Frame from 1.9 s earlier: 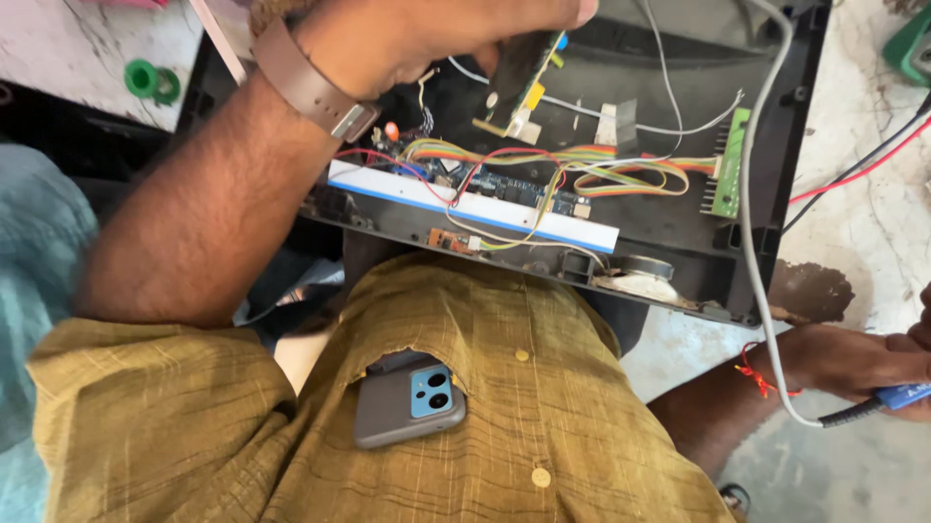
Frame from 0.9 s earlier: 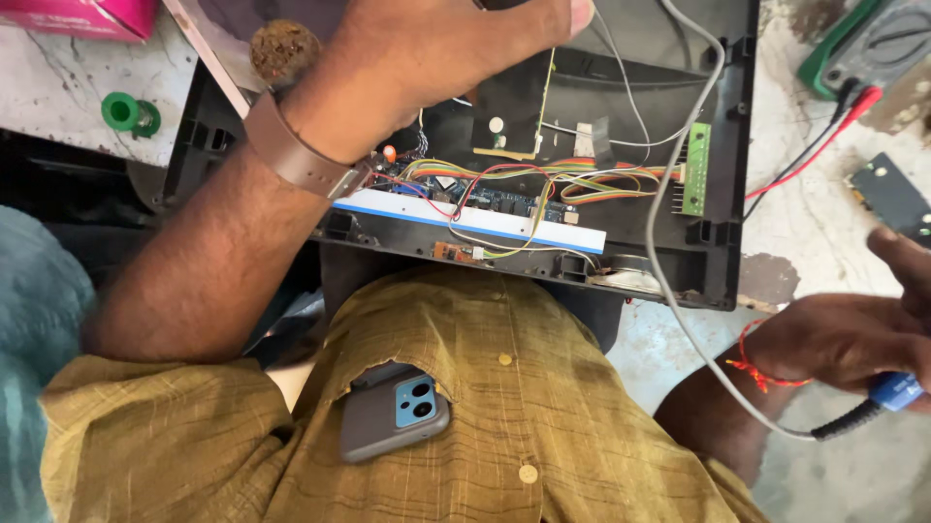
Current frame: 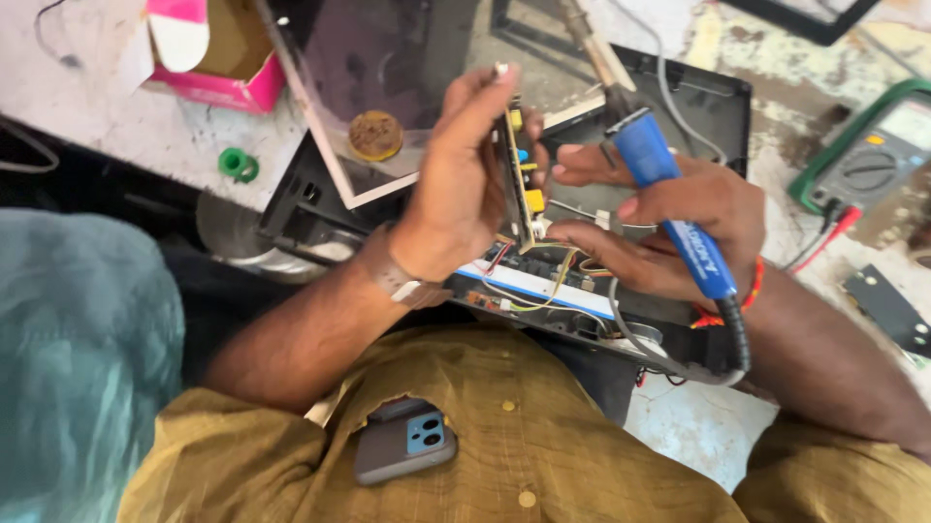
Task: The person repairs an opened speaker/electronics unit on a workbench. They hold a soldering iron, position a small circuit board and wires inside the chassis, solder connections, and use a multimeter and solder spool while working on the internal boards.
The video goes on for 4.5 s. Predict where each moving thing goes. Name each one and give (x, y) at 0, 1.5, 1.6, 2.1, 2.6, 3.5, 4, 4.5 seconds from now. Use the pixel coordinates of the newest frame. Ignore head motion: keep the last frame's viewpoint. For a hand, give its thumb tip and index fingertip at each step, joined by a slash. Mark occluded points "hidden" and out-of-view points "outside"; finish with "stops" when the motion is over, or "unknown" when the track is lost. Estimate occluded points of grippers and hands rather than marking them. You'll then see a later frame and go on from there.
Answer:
blue soldering iron: (650, 157) (629, 187) (631, 191) (667, 137) (662, 124) (635, 126) (624, 129) (632, 125)
small circuit board with black insulating sheet: (516, 167) (501, 159) (502, 164) (525, 142) (515, 153) (505, 146) (500, 152) (512, 159)
left hand: (495, 75)/(508, 74) (485, 157)/(460, 101) (492, 169)/(462, 109) (558, 172)/(481, 58) (575, 243)/(470, 71) (535, 212)/(458, 83) (541, 204)/(467, 83) (547, 246)/(455, 95)
right hand: (567, 247)/(625, 204) (563, 253)/(616, 229) (564, 249)/(619, 232) (591, 227)/(659, 179) (588, 214)/(664, 154) (571, 212)/(632, 156) (557, 224)/(617, 161) (562, 214)/(622, 155)

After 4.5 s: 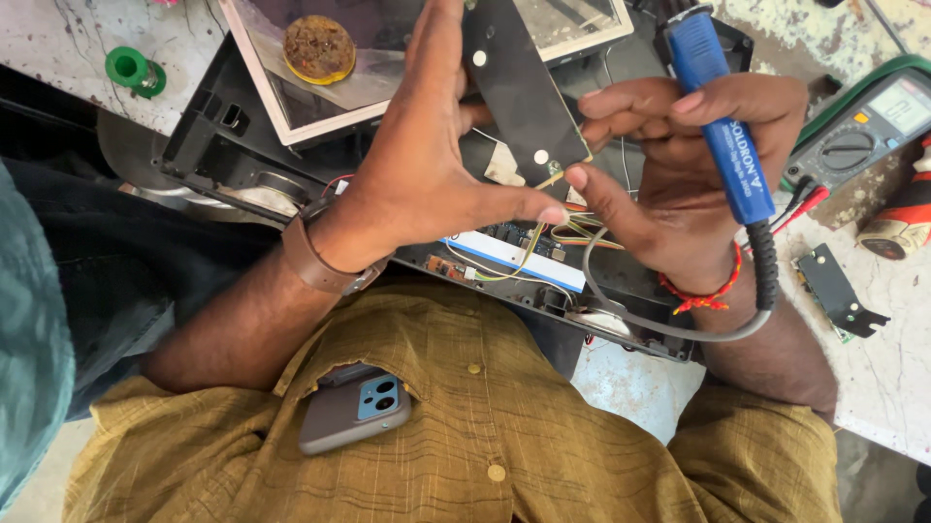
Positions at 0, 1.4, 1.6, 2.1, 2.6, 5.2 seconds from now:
blue soldering iron: (700, 61) (676, 70) (676, 76) (668, 83) (687, 54) hidden
small circuit board with black insulating sheet: (524, 90) (496, 84) (496, 85) (496, 88) (538, 82) (578, 136)
left hand: (551, 215)/outside (523, 166)/outside (519, 160)/outside (523, 141)/(443, 1) (556, 143)/outside unknown
right hand: (575, 176)/(682, 103) (558, 189)/(653, 116) (563, 186)/(656, 123) (564, 195)/(651, 127) (584, 168)/(686, 107) (644, 112)/(657, 109)

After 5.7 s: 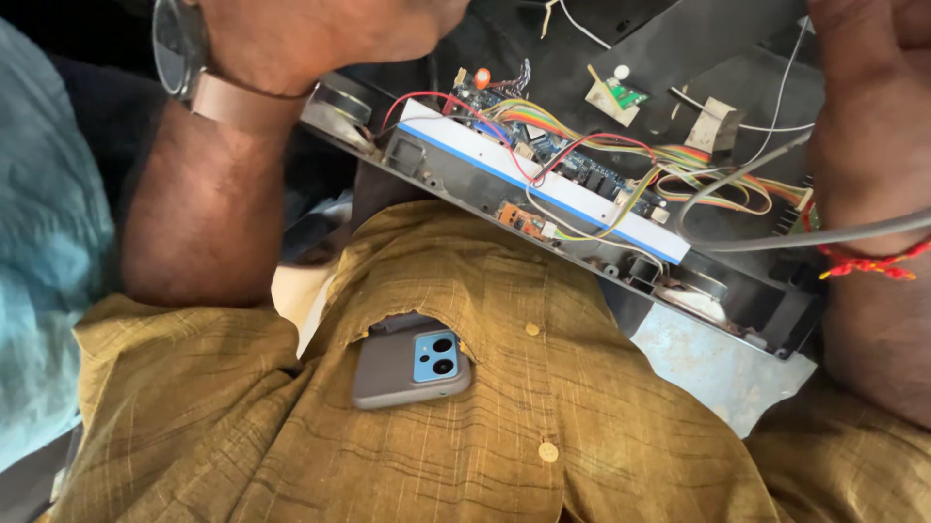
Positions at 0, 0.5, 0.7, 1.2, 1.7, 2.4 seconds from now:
small circuit board with black insulating sheet: (698, 41) (688, 37) (703, 36) (719, 40) (724, 34) (734, 31)
right hand: (844, 33)/(827, 23) (831, 70)/(804, 23) (843, 72)/(817, 30) (862, 18)/(871, 58) (873, 37)/outside outside

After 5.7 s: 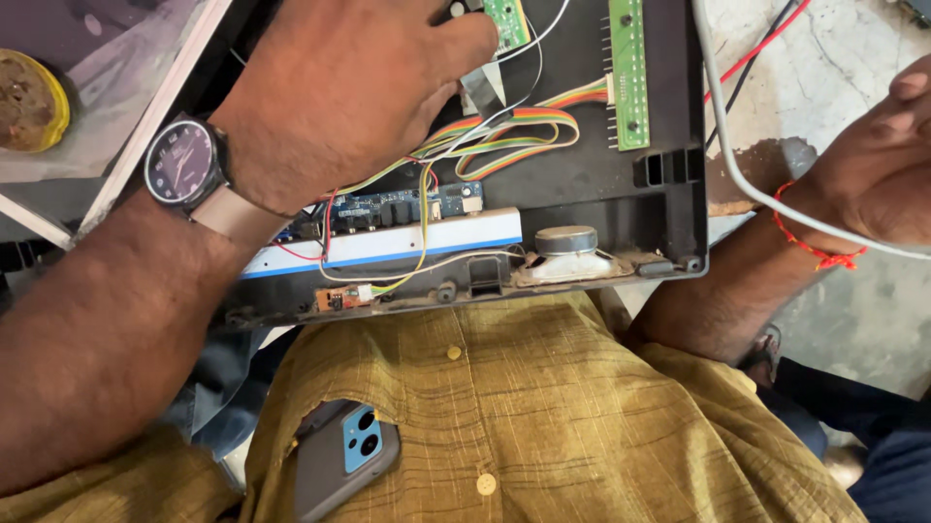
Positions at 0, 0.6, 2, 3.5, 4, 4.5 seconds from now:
small circuit board with black insulating sheet: (495, 26) outside outside outside stops
left hand: (454, 79)/(456, 54) (462, 74)/(447, 59) (466, 48)/(428, 40) (466, 27)/(432, 27) (466, 29)/(425, 36) (468, 26)/(424, 39)
right hand: outside outside/(927, 146) outside/(930, 138) outside stops

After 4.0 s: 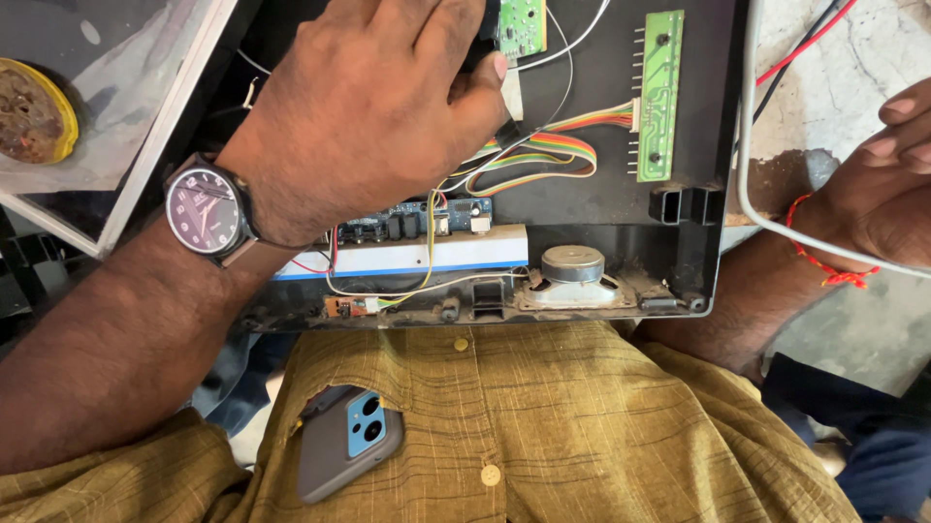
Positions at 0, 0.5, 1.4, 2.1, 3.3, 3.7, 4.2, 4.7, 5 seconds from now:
small circuit board with black insulating sheet: (514, 26) (514, 25) (510, 27) (509, 27) (510, 27) (510, 34) (507, 54) (504, 64) (507, 64)
left hand: (474, 72)/(435, 76) (475, 69)/(433, 79) (472, 75)/(434, 79) (464, 76)/(429, 75) (462, 81)/(433, 79) (462, 85)/(430, 84) (460, 97)/(430, 99) (468, 106)/(427, 110) (468, 109)/(428, 114)
right hand: outside/(916, 167) outside/(918, 163) outside/(915, 166) outside/(913, 165) outside/(917, 165) outside/(917, 171) outside/(903, 181) stops

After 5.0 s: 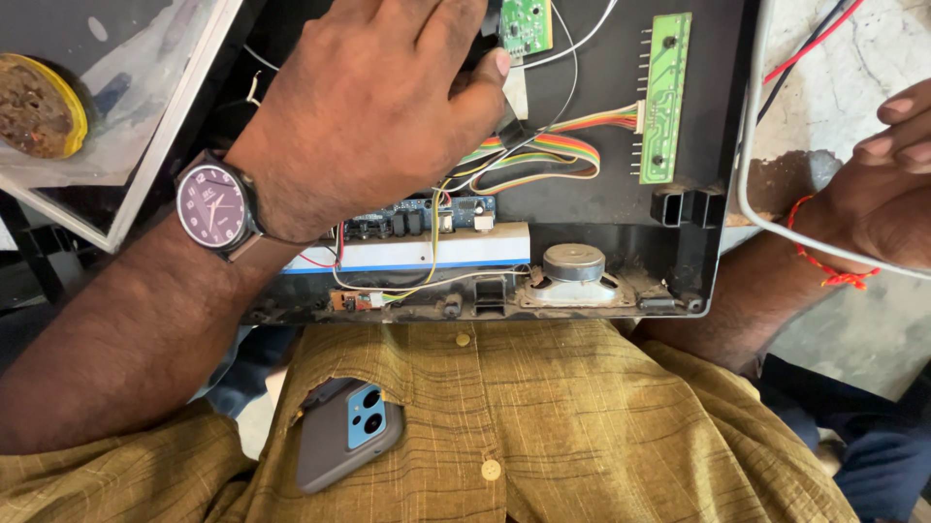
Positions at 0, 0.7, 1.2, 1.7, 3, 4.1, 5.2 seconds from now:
small circuit board with black insulating sheet: (518, 26) (511, 48) (505, 62) (505, 75) (507, 93) (507, 97) (501, 113)
left hand: (477, 76)/(436, 81) (473, 100)/(444, 98) (467, 108)/(441, 102) (466, 121)/(444, 115) (470, 133)/(436, 133) (459, 140)/(438, 137) (452, 152)/(428, 150)
right hand: outside/(914, 164) outside/(899, 175) outside/(887, 184) outside/(882, 189) (930, 218)/(871, 202) outside/(871, 204) (923, 242)/(863, 217)

